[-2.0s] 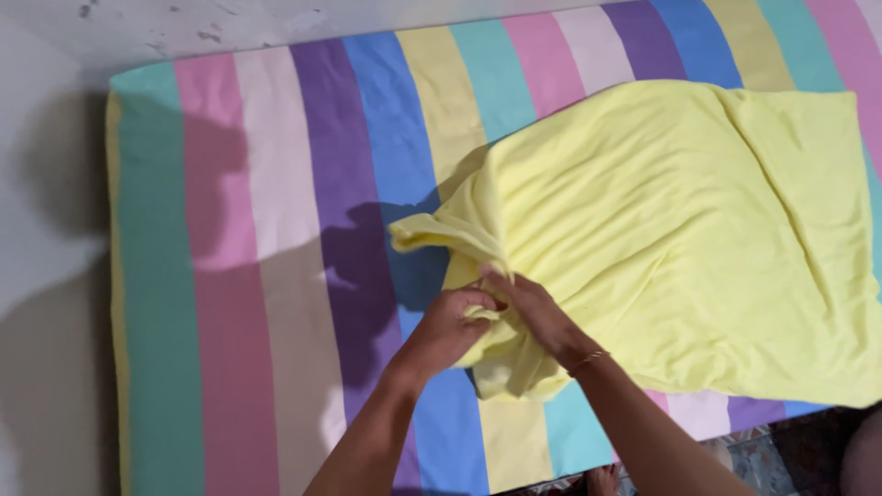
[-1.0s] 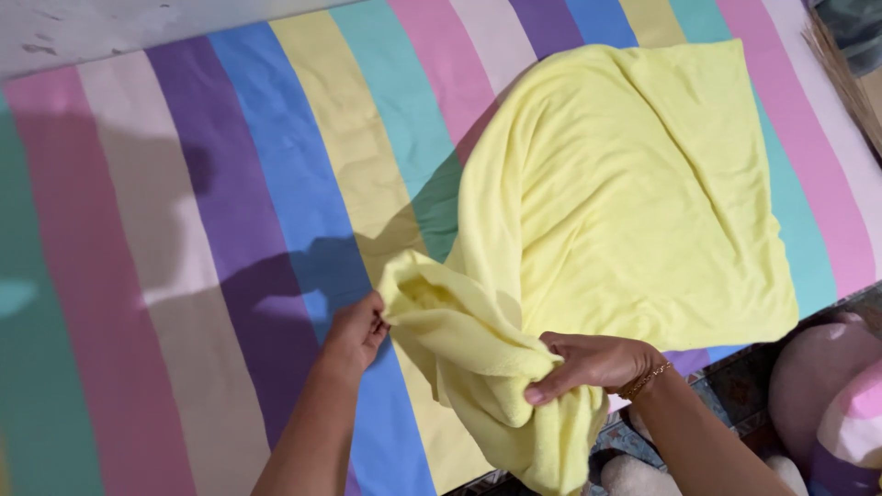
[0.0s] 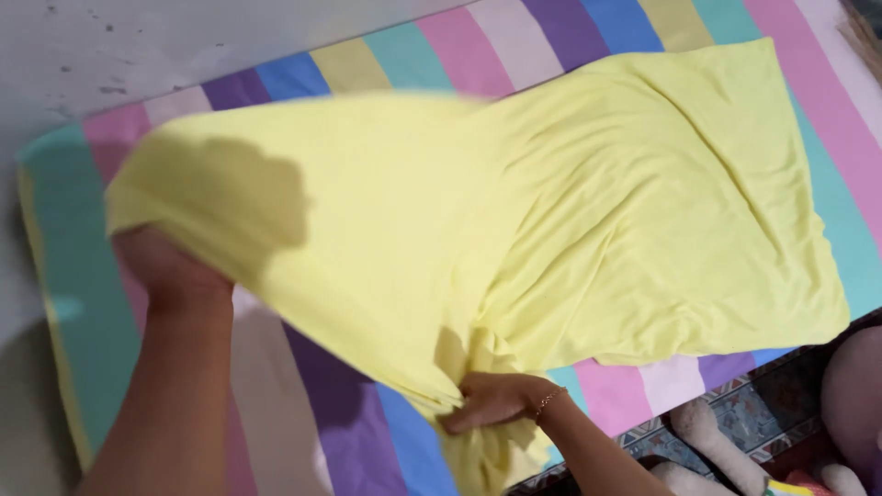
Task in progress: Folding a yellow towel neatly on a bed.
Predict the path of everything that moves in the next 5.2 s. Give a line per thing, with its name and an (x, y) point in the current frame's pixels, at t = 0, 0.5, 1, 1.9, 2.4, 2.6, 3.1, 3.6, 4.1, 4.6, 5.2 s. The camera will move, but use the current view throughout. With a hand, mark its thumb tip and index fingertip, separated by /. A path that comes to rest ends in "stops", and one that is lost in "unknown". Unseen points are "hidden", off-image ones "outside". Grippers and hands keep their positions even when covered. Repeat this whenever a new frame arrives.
yellow towel: (517, 227) (570, 231) (610, 241) (671, 249) (661, 199) (676, 186) (632, 200) (632, 200) (632, 200) (632, 200) (627, 209)
left hand: (182, 184)/(233, 160) (225, 183)/(266, 184) (292, 150)/(320, 139) (579, 111)/(578, 83) outside outside (649, 173)/(660, 152) (601, 252)/(638, 238) (576, 241)/(604, 230) (518, 191)/(561, 168) (531, 153)/(534, 131)
right hand: (448, 427)/(476, 425) (435, 394)/(457, 391) (472, 387)/(478, 389) (619, 335)/(610, 344) (661, 388)/(650, 389) (730, 365)/(710, 370) (669, 308)/(703, 314) (600, 336)/(625, 324) (624, 333)/(634, 330) (526, 285)/(569, 275) (500, 299)/(528, 302)

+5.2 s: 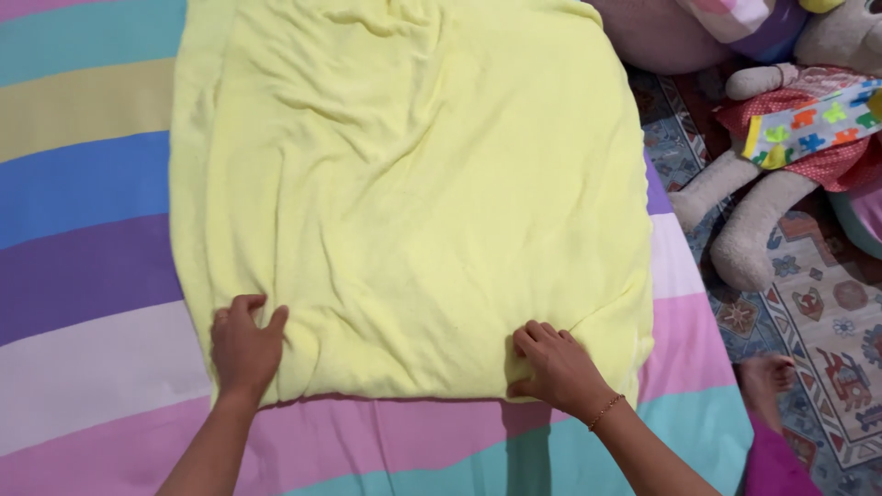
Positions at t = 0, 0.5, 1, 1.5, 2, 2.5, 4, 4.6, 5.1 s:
yellow towel: (411, 200) (418, 192) (410, 199) (410, 212) (413, 217) (397, 215) (403, 248) (405, 240) (393, 226)
left hand: (285, 310)/(247, 297) (249, 342)/(208, 331) (194, 329)/(203, 302) (202, 384)/(170, 310) (263, 408)/(261, 345) (298, 378)/(307, 332) (85, 385)/(85, 390) (184, 393)/(186, 347) (446, 398)/(487, 357)
right hand: (513, 397)/(519, 353) (532, 353)/(538, 341) (581, 369)/(559, 326) (579, 401)/(568, 342) (517, 381)/(509, 354) (512, 362)/(515, 356) (468, 423)/(462, 397) (475, 417)/(463, 387) (633, 360)/(677, 365)

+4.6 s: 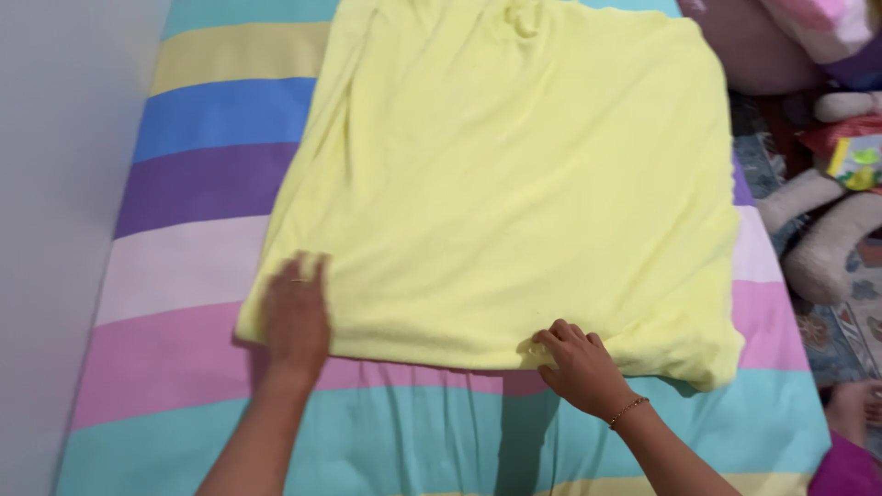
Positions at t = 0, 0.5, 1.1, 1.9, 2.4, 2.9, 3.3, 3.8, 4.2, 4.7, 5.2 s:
yellow towel: (510, 193) (490, 190) (494, 180) (518, 154) (549, 156) (571, 206) (582, 196) outside (541, 1) (520, 149) (515, 230)
left hand: (310, 295)/(318, 258) (519, 349)/(563, 317) (504, 354)/(529, 308) (440, 255)/(460, 233) (438, 270)/(443, 238) (387, 251)/(359, 238) (385, 151)/(364, 147) outside (396, 132)/(395, 82) (366, 270)/(379, 241) (393, 403)/(379, 387)
right hand: (545, 370)/(535, 342) (705, 346)/(751, 361) (706, 322)/(746, 326) (700, 297)/(705, 285) (762, 272)/(729, 255) (847, 319)/(786, 293) (781, 192)/(784, 195) outside (825, 127)/(835, 75) (751, 258)/(730, 237) (757, 373)/(747, 367)

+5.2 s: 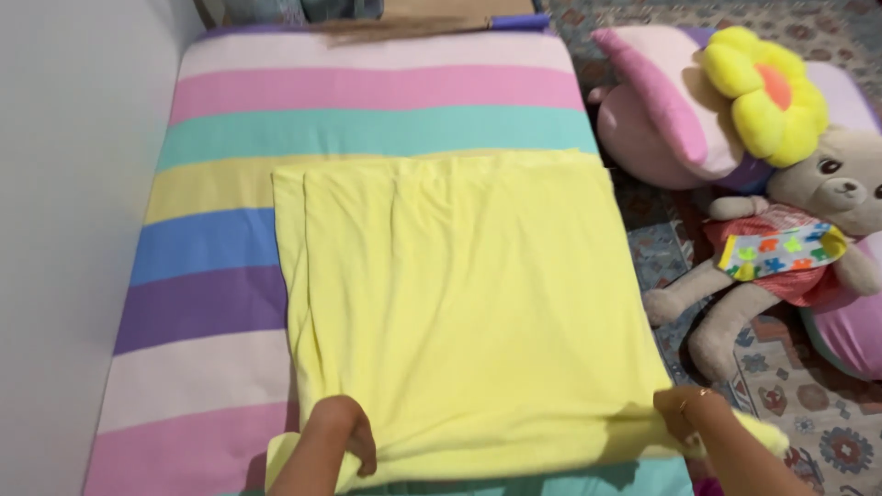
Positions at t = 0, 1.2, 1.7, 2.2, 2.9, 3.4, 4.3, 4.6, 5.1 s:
yellow towel: (469, 310) (458, 292) (458, 294) (465, 367) (447, 338) (458, 322) (459, 327) (472, 318) (475, 319)
left hand: (361, 480)/(350, 462) (382, 423)/(388, 356) (367, 429)/(384, 387) (376, 475)/(384, 457) (430, 308)/(424, 265) (448, 301)/(448, 274) (512, 267)/(512, 241) (532, 271)/(533, 250) (541, 289)/(547, 283)
right hand: (675, 430)/(668, 424) (587, 384)/(562, 351) (561, 410)/(543, 388) (581, 459)/(572, 447) (541, 286)/(527, 250) (550, 278)/(546, 274) (570, 278)/(566, 262) (563, 273)/(561, 253) (563, 304)/(550, 286)

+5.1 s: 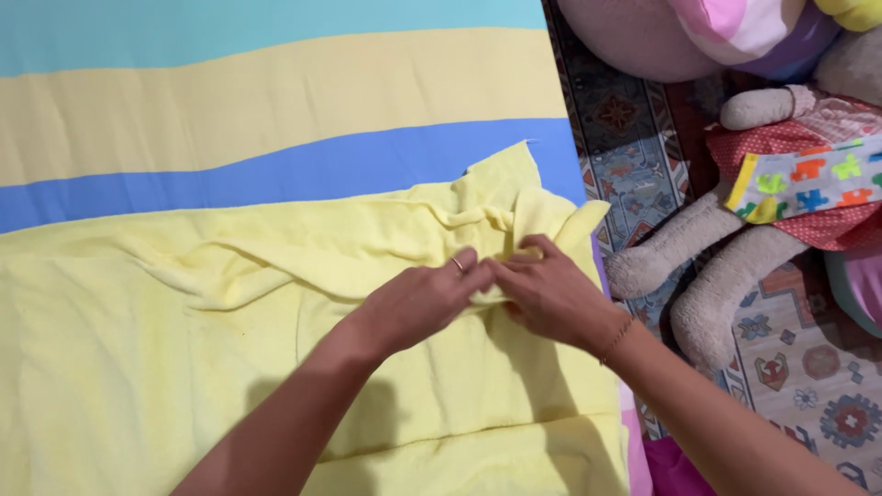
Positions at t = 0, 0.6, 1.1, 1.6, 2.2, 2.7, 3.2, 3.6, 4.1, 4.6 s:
yellow towel: (345, 358) (354, 358) (353, 357) (346, 352) (333, 343) (342, 340) (368, 348) (380, 320) (397, 296) (403, 301)
left hand: (465, 296)/(477, 282) (460, 248)/(458, 236) (421, 193)/(412, 191) (438, 289)/(424, 245) (346, 317)/(340, 289) (179, 235)/(179, 219) (225, 283)/(209, 256) (16, 309)/(25, 296) (108, 217)/(79, 208) (66, 284)/outside
right hand: (509, 304)/(490, 271) (543, 222)/(547, 207) (545, 182)/(561, 177) (496, 298)/(502, 256) (591, 241)/(584, 243) (570, 163)/(577, 166) (276, 261)/(272, 234) (308, 163)/(324, 159) (272, 248)/(272, 144) (300, 274)/(262, 173)

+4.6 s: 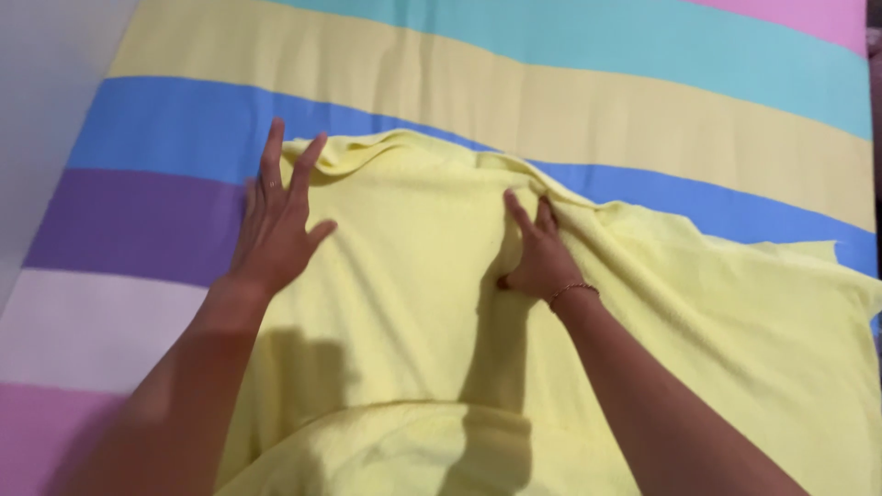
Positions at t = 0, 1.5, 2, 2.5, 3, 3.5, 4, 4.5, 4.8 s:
yellow towel: (531, 344) (561, 377) (548, 361) (552, 347) (537, 343) (537, 343) (537, 343) (481, 349) (472, 336)
left hand: (331, 226)/(318, 139) (209, 485)/(247, 456) (221, 385)/(211, 349) (291, 396)/(316, 322) (338, 277)/(326, 245) (332, 186)/(314, 123) (388, 397)/(387, 332) (410, 447)/(428, 368) (366, 435)/(377, 389)
right hand: (497, 290)/(506, 192) outside/(434, 463) (445, 419)/(471, 374) (479, 451)/(486, 380) (506, 308)/(518, 273) (443, 321)/(408, 233) (452, 307)/(431, 238) (597, 484)/(611, 417) outside/(677, 483)

